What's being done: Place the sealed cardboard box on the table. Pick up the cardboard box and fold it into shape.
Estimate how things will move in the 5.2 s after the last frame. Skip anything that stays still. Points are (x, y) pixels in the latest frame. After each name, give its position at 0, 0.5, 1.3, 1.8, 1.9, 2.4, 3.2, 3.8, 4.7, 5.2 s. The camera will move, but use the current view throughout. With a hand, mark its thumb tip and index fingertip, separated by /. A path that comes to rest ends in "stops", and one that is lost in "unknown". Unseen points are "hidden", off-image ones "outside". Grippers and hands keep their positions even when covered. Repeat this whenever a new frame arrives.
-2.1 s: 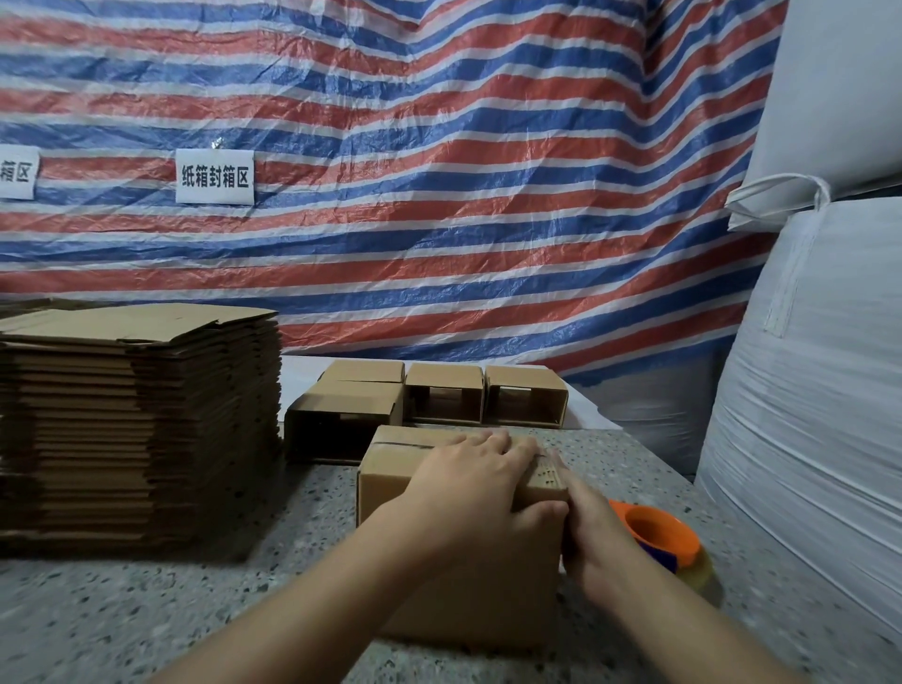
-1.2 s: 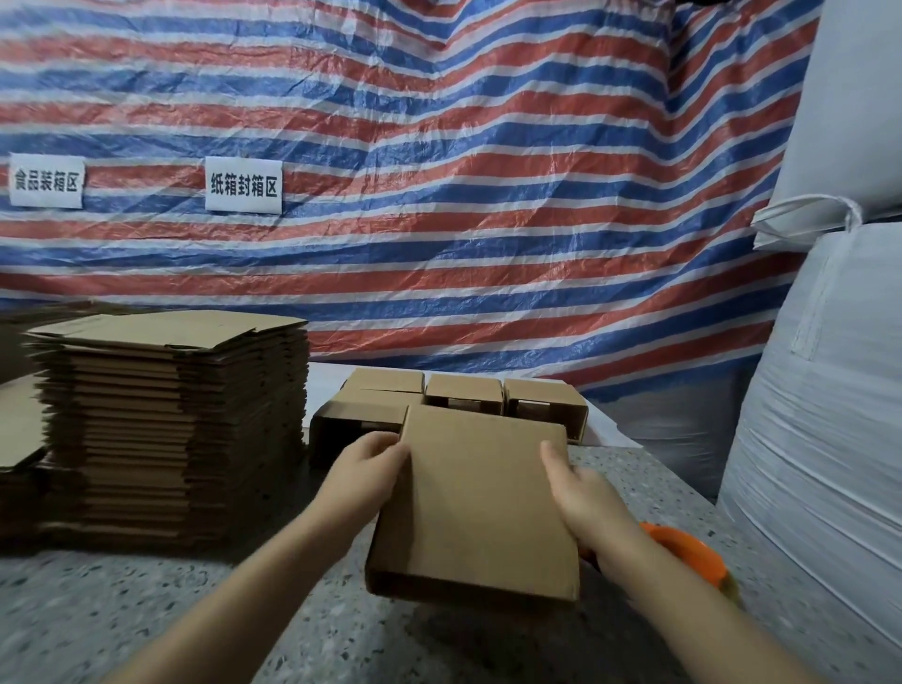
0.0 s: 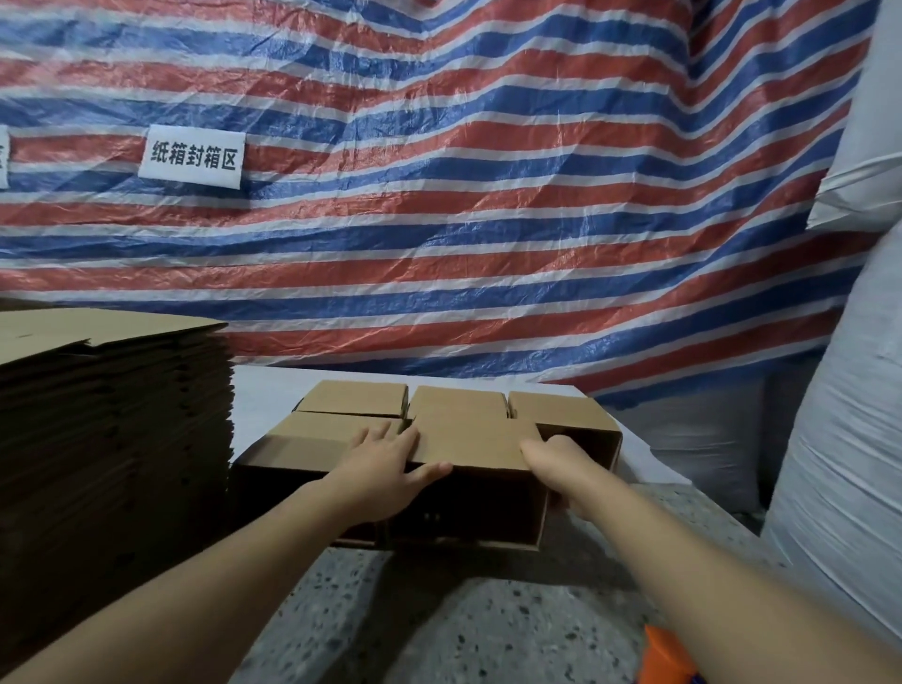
brown cardboard box: (85, 331) (85, 331) (85, 331) (77, 346) (80, 345) (85, 334) (408, 366) (450, 593) (465, 625) (478, 638)
left hand: (447, 461)/(417, 427) (445, 471)/(405, 423) (283, 359)/(262, 375) (84, 379)/(62, 360) (61, 389)/(60, 361) (42, 308)/(22, 310) outside (232, 613)/(268, 587) (281, 542)/(324, 571) (276, 624)/outside
right hand: (526, 443)/(530, 454) (519, 438)/(529, 454) (482, 383)/(506, 417) (434, 382)/(457, 417) (426, 384)/(448, 423) (431, 389)/(453, 427) (624, 100)/(579, 189) (665, 521)/(633, 529) (693, 582)/(577, 616) (750, 554)/(572, 602)

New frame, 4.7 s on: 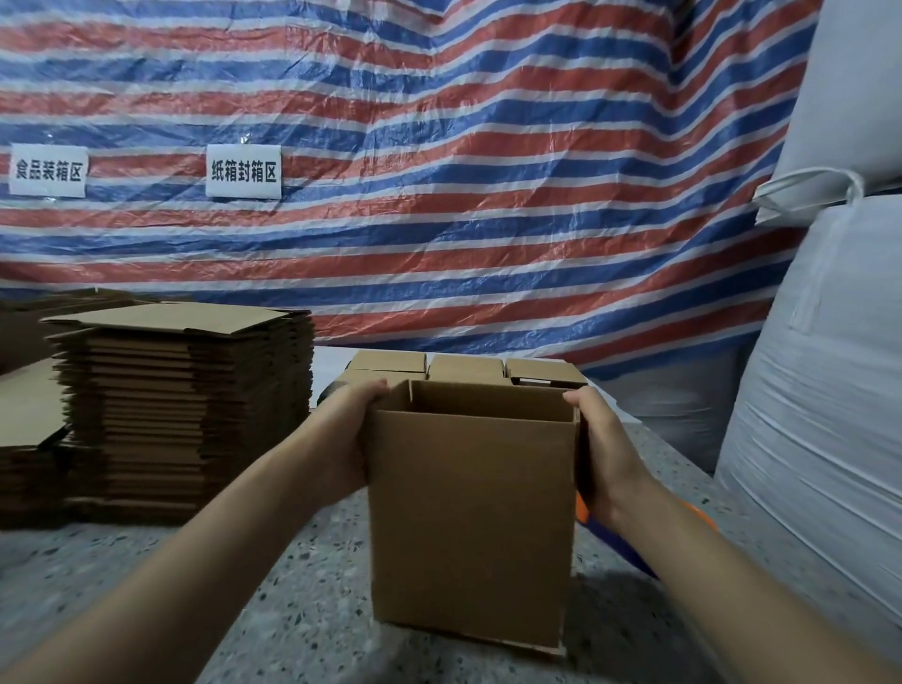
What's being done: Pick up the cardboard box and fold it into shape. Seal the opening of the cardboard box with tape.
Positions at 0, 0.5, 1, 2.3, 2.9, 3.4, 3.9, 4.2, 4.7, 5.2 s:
brown cardboard box: (472, 515) (480, 520) (483, 521) (482, 522) (481, 522) (482, 533) (485, 533) (486, 533) (487, 537) (491, 542)
left hand: (401, 385)/(416, 399) (404, 408)/(434, 428) (404, 412)/(435, 449) (413, 429)/(431, 443) (363, 403)/(427, 413) (419, 438)/(419, 443) (418, 439)/(396, 382) (422, 447)/(400, 374) (416, 447)/(417, 439) (532, 478)/(520, 415)
right hand: (556, 390)/(519, 416) (584, 386)/(516, 407) (579, 422)/(530, 432) (570, 427)/(525, 453) (550, 440)/(536, 464) (559, 435)/(525, 443) (545, 447)/(523, 431) (551, 443)/(560, 398) (556, 446)/(538, 446) (558, 443)/(536, 444)

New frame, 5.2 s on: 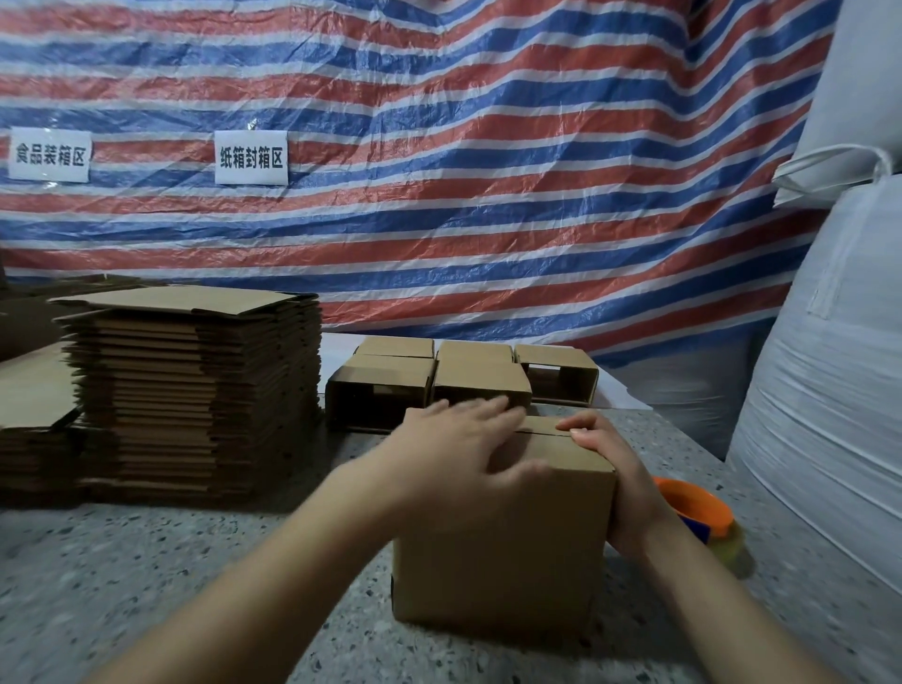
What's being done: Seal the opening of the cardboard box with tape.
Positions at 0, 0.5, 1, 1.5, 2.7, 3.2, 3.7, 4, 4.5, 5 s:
orange and blue tape dispenser: (693, 518) (674, 524) (654, 490) (587, 349) (557, 369) (564, 375) (570, 380) (558, 383) stops
left hand: (546, 461)/(532, 399) (538, 462)/(531, 409) (540, 464)/(530, 410) (522, 427)/(525, 423) (447, 341)/(463, 355) unknown
right hand: (571, 427)/(549, 428) (626, 469)/(672, 509) (620, 477)/(657, 500) (575, 278)/(564, 328) (531, 311)/(533, 347) unknown

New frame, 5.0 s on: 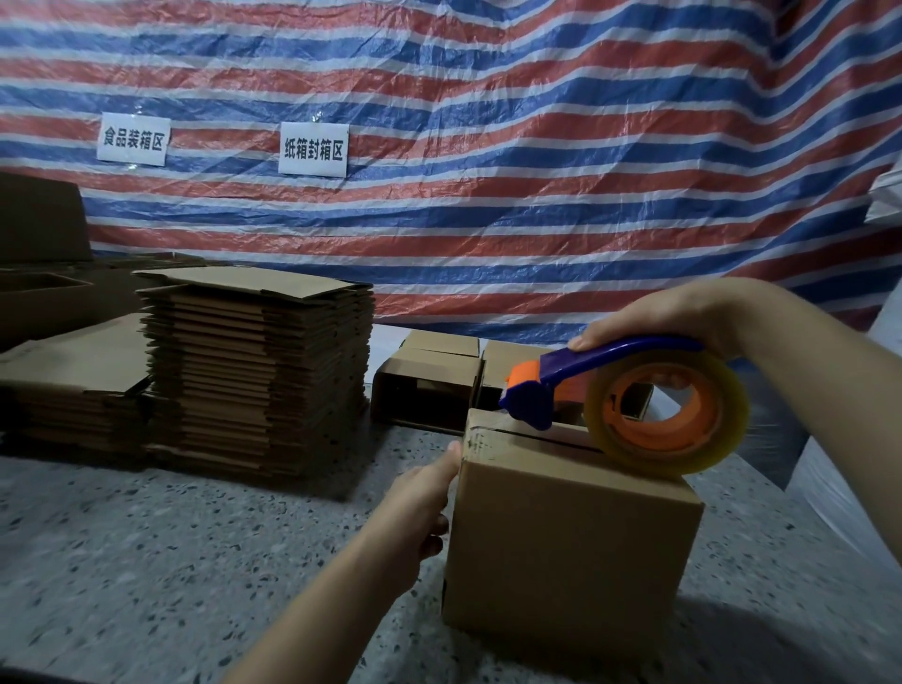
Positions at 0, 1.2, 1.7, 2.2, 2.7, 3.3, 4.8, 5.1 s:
orange and blue tape dispenser: (638, 398) hidden (733, 443) (801, 473) (845, 460) (828, 542) (741, 563) (741, 563)
left hand: (461, 436)/(465, 478) (502, 434)/(506, 414) (614, 488)/(565, 417) (638, 506)/(606, 402) (706, 523)/(668, 434) (712, 523)/(672, 450) (716, 507)/(666, 417) (700, 493)/(666, 419)

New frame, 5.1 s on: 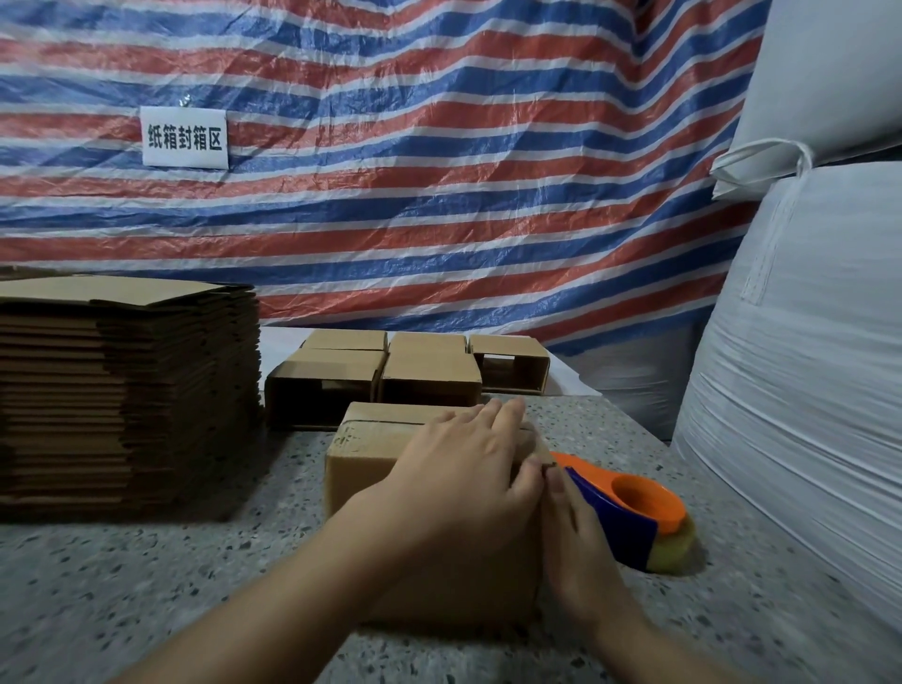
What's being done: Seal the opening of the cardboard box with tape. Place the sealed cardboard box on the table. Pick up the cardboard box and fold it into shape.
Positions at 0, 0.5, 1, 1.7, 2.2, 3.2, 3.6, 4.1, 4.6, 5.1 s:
brown cardboard box: (434, 515) (416, 521) (424, 515) (559, 321) (549, 364) (511, 366) stops
brown cardboard box: (101, 290) (101, 290) (101, 290) (101, 290) (101, 290) (101, 290) (101, 290) (101, 290) (111, 315) (116, 322)
left hand: (547, 451)/(525, 388) (344, 428)/(338, 401) (342, 428)/(355, 456) (533, 331)/(502, 301) (527, 373)/(506, 361) (495, 348)/(471, 341) (416, 328)/(393, 342) (228, 266)/(205, 252) (181, 318)/(169, 317) (188, 318)/(186, 322)
right hand: (542, 468)/(507, 441) (514, 459)/(522, 415) (498, 422)/(501, 452) (594, 318)/(600, 328) (574, 367)/(573, 373) (552, 327)/(554, 340) (462, 318)/(463, 350) (384, 306)/(387, 323) (361, 317)/(366, 329) (361, 332)/(366, 347)

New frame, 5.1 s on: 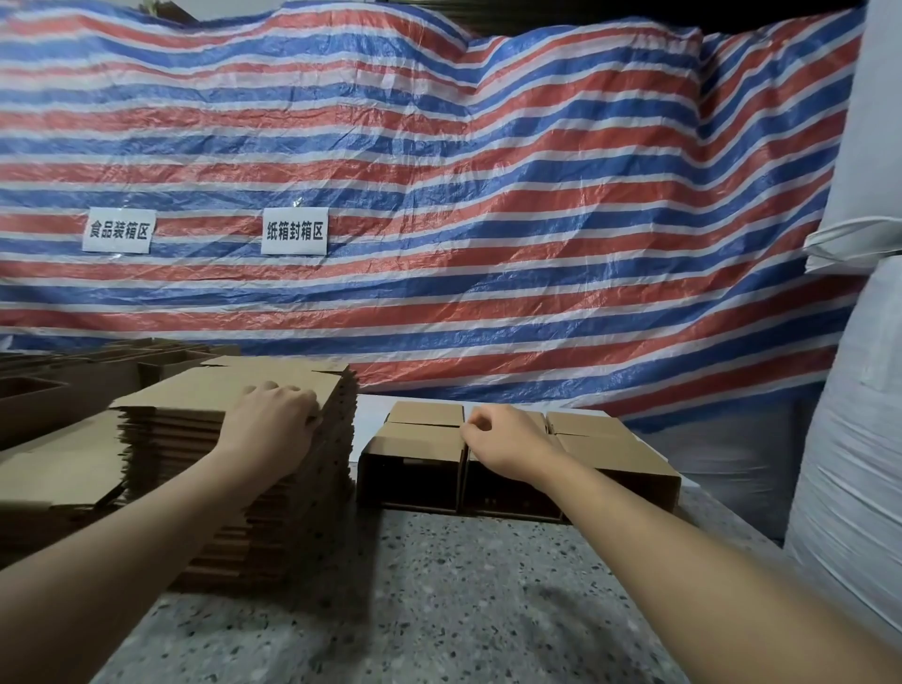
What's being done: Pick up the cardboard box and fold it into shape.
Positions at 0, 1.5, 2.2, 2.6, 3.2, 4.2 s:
brown cardboard box: (230, 391) (506, 499) (517, 584) (519, 586) (533, 589) (545, 592)
left hand: (317, 406)/(313, 408) (420, 375)/(404, 387) (424, 435)/(413, 448) (426, 437)/(417, 440) (444, 452)/(482, 494) (477, 497)/(456, 462)
right hand: (466, 422)/(468, 436) (596, 396)/(575, 427) (659, 446)/(586, 457) (621, 465)/(569, 478) (653, 456)/(587, 458) (647, 491)/(589, 513)

